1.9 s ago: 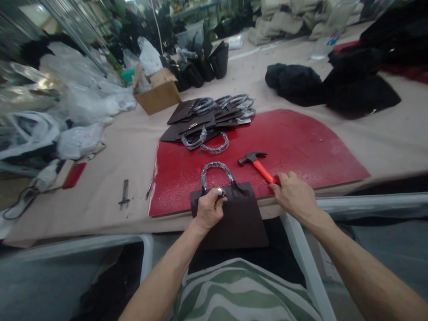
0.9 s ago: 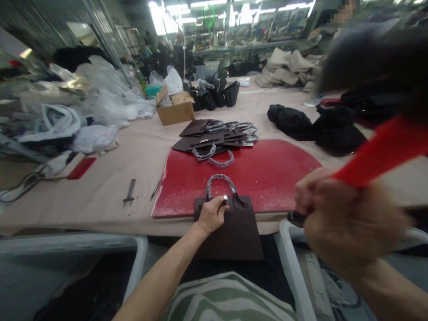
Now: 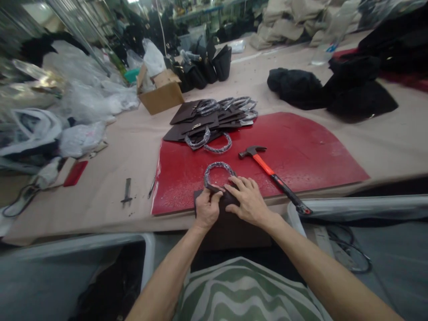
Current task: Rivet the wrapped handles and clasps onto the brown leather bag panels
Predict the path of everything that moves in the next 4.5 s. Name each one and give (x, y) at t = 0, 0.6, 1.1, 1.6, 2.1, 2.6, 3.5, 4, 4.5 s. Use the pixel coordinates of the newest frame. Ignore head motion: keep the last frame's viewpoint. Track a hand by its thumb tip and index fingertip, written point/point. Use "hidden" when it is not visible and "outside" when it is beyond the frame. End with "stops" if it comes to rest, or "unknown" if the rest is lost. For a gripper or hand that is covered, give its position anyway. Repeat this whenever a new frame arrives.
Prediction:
claw hammer with orange and black handle: (273, 176) (273, 176) (273, 176) (273, 176) (273, 176) (273, 176) (272, 182) (284, 181) (266, 211)
flat dark metal punch: (213, 189) (135, 182) (136, 185) (137, 188) stops
thin round metal punch: (152, 187) (152, 187) (152, 187) (175, 188) (209, 190) (213, 191) (221, 193) stops
left hand: (218, 191)/(220, 190) (139, 188)/(139, 192) (149, 184)/(148, 186) unknown
right hand: (227, 207)/(224, 186) (227, 203)/(225, 185) (225, 202)/(225, 185) (225, 206)/(225, 186) (226, 207)/(224, 186) (226, 205)/(224, 186) (268, 187)/(271, 184) (273, 191)/(281, 201) (267, 211)/(278, 221)

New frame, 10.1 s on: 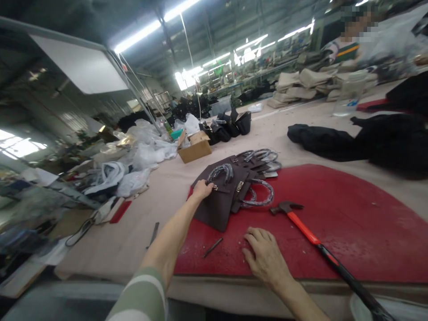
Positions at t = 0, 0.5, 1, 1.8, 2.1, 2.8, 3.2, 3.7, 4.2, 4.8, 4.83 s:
brown leather bag panel with wrapped handle and clasp: (215, 200) (214, 202) (209, 199) (213, 202) (212, 203) (219, 270) (260, 300) (257, 308) (261, 302) (261, 297) (261, 296)
thin round metal punch: (213, 247) (213, 247) (205, 235) hidden hidden hidden (170, 237) stops
left hand: (214, 182)/(209, 182) (212, 190)/(210, 189) (201, 237)/(201, 236) (209, 184)/(206, 182) (211, 179)/(208, 181) (193, 221)/(191, 230) (228, 235)/(228, 242) (225, 240)/(226, 238) (231, 286)/(235, 286) (236, 284)/(239, 275) (236, 283)/(239, 275)
right hand: (247, 246)/(243, 240) (243, 248)/(241, 238) (240, 245)/(240, 237) (246, 248)/(242, 240) (245, 249)/(243, 242) (255, 239)/(251, 235) (267, 266)/(265, 248) (241, 271)/(238, 252) (247, 265)/(244, 248) (235, 276)/(231, 250) (235, 276)/(231, 250)

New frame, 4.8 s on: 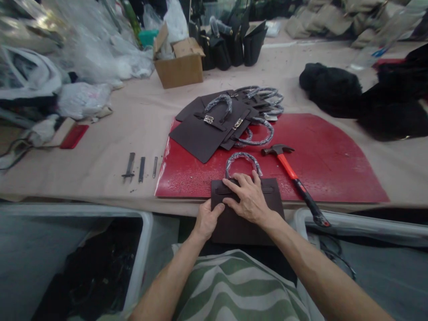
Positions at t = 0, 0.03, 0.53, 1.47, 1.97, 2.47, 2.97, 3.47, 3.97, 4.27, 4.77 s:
pronged metal punch with crossbar: (130, 167) (130, 167) (130, 167) (130, 167) (132, 163) (115, 163) (185, 178) (202, 195) (202, 193) (203, 193) (201, 198)
left hand: (224, 203)/(225, 198) (224, 203)/(225, 198) (222, 204)/(222, 206) (181, 188)/(184, 197) (135, 168)/(128, 171) (116, 162)/(115, 163) (196, 182)/(189, 173) (213, 196)/(210, 190) (213, 194)/(210, 189) (213, 193)/(211, 189) (212, 196)/(208, 191)

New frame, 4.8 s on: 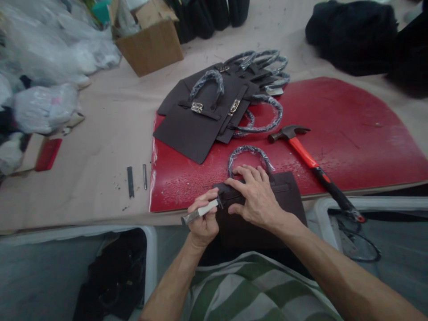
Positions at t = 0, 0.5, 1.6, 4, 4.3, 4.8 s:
claw hammer with orange and black handle: (314, 167) (314, 167) (313, 167) (348, 153) stops
brown leather bag panel with wrapped handle and clasp: (261, 212) (261, 212) (261, 212) (266, 217) (262, 222) (260, 219)
pronged metal punch with crossbar: (202, 211) (204, 201) (223, 203) hidden (223, 203) (224, 203)
left hand: (215, 208)/(209, 204) (217, 204)/(213, 199) (225, 199)/(230, 194) unknown
right hand: (228, 206)/(225, 181) (229, 206)/(225, 182) (318, 180)/(321, 176) (265, 192)/(266, 172) (280, 202)/(279, 174) (285, 201)/(284, 177)

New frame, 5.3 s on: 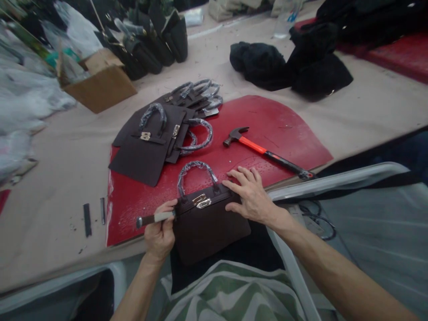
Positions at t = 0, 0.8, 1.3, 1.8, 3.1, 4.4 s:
pronged metal punch with crossbar: (156, 218) (144, 215) (205, 191) (210, 197) (208, 192) (210, 189)
left hand: (170, 216)/(174, 212) (166, 213)/(166, 210) (219, 192)/(220, 187) (223, 197)/(224, 192) (221, 193)/(222, 190) (222, 193)/(224, 191)
right hand: (226, 207)/(222, 183) (226, 207)/(221, 184) (226, 207)/(220, 183) (227, 206)/(221, 184) (225, 204)/(222, 183) (234, 209)/(231, 210)

